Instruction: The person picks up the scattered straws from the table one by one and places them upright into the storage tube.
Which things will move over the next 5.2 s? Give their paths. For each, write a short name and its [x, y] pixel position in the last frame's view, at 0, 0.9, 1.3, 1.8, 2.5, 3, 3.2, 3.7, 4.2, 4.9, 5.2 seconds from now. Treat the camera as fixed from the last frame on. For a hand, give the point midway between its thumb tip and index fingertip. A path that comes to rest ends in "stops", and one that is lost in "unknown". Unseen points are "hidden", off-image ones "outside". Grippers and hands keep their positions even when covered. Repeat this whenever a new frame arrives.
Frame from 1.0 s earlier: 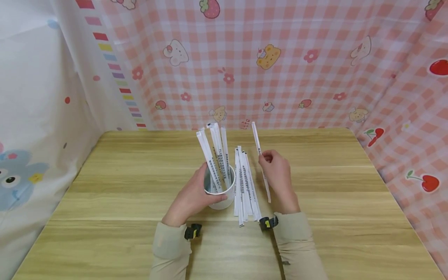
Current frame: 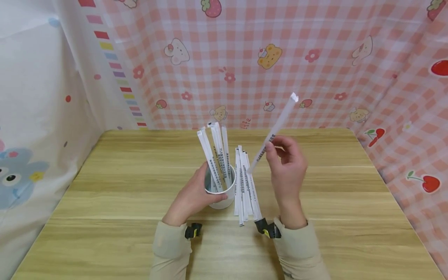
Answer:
white paper-wrapped straw: [272, 134] [228, 155] stops
white paper-wrapped straw: hidden hidden hidden hidden hidden [247, 183] [252, 179] [253, 177] [254, 173] [260, 138] [268, 132]
right hand: [266, 141] [230, 157] [230, 161] [241, 145] [246, 160] [244, 169] [247, 170] [249, 168] [251, 165] [255, 145] [259, 143]

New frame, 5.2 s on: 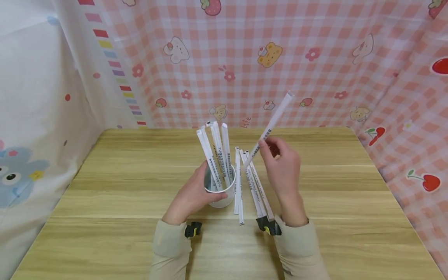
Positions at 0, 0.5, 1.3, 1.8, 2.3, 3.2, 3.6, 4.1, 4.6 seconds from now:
white paper-wrapped straw: [267, 131] [248, 141] [228, 154] [223, 156] [222, 156] hidden hidden hidden hidden
right hand: [259, 142] [242, 150] [227, 161] [227, 165] [242, 144] [255, 157] [254, 166] [256, 172] [257, 170]

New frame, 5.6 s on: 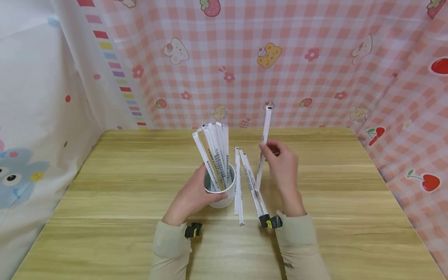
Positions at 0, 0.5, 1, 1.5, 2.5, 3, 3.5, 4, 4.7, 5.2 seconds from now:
white paper-wrapped straw: [264, 147] [261, 142] [234, 155] [228, 156] stops
white paper-wrapped straw: [255, 186] [255, 186] [255, 186] [255, 186] [255, 186] [255, 186] [257, 186] [263, 184] [264, 172] [266, 142]
right hand: [259, 143] [254, 146] [231, 156] [227, 163] [247, 151] [248, 160] [251, 169] [256, 173] [258, 159] [263, 140]

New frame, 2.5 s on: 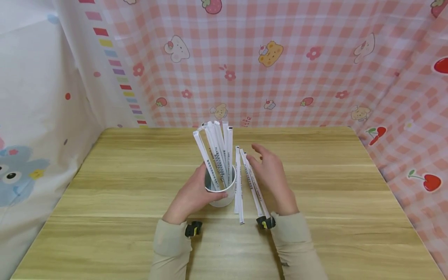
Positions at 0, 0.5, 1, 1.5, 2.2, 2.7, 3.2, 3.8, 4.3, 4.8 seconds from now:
white paper-wrapped straw: [257, 185] [257, 185] [257, 185] [263, 183] [264, 171] [267, 141] [261, 141] [229, 157] [225, 156] [225, 156]
right hand: [247, 150] [248, 159] [251, 168] [257, 172] [259, 158] [264, 139] [257, 144] [228, 153] [228, 160] [244, 148]

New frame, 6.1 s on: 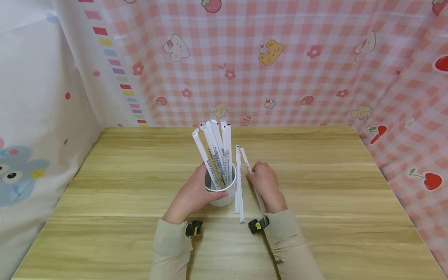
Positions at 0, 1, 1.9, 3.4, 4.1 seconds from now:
white paper-wrapped straw: [253, 180] [257, 174] [260, 135] [227, 156] hidden
right hand: [248, 172] [252, 163] [255, 143] [240, 145] [240, 164]

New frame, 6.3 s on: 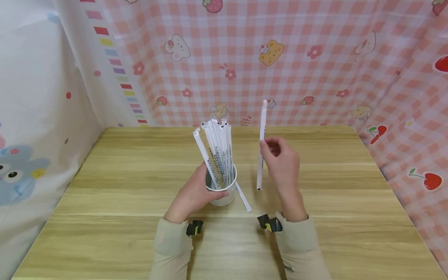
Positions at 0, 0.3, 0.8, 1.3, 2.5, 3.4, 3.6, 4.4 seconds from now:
white paper-wrapped straw: [262, 145] [273, 139] [236, 148] [225, 157] [235, 156] stops
white paper-wrapped straw: [237, 185] [237, 185] [237, 185] [237, 185] [237, 185] [247, 185] [249, 185] [275, 127]
right hand: [260, 142] [268, 142] [234, 151] [224, 160] [236, 167] [238, 179] [239, 177] [262, 142]

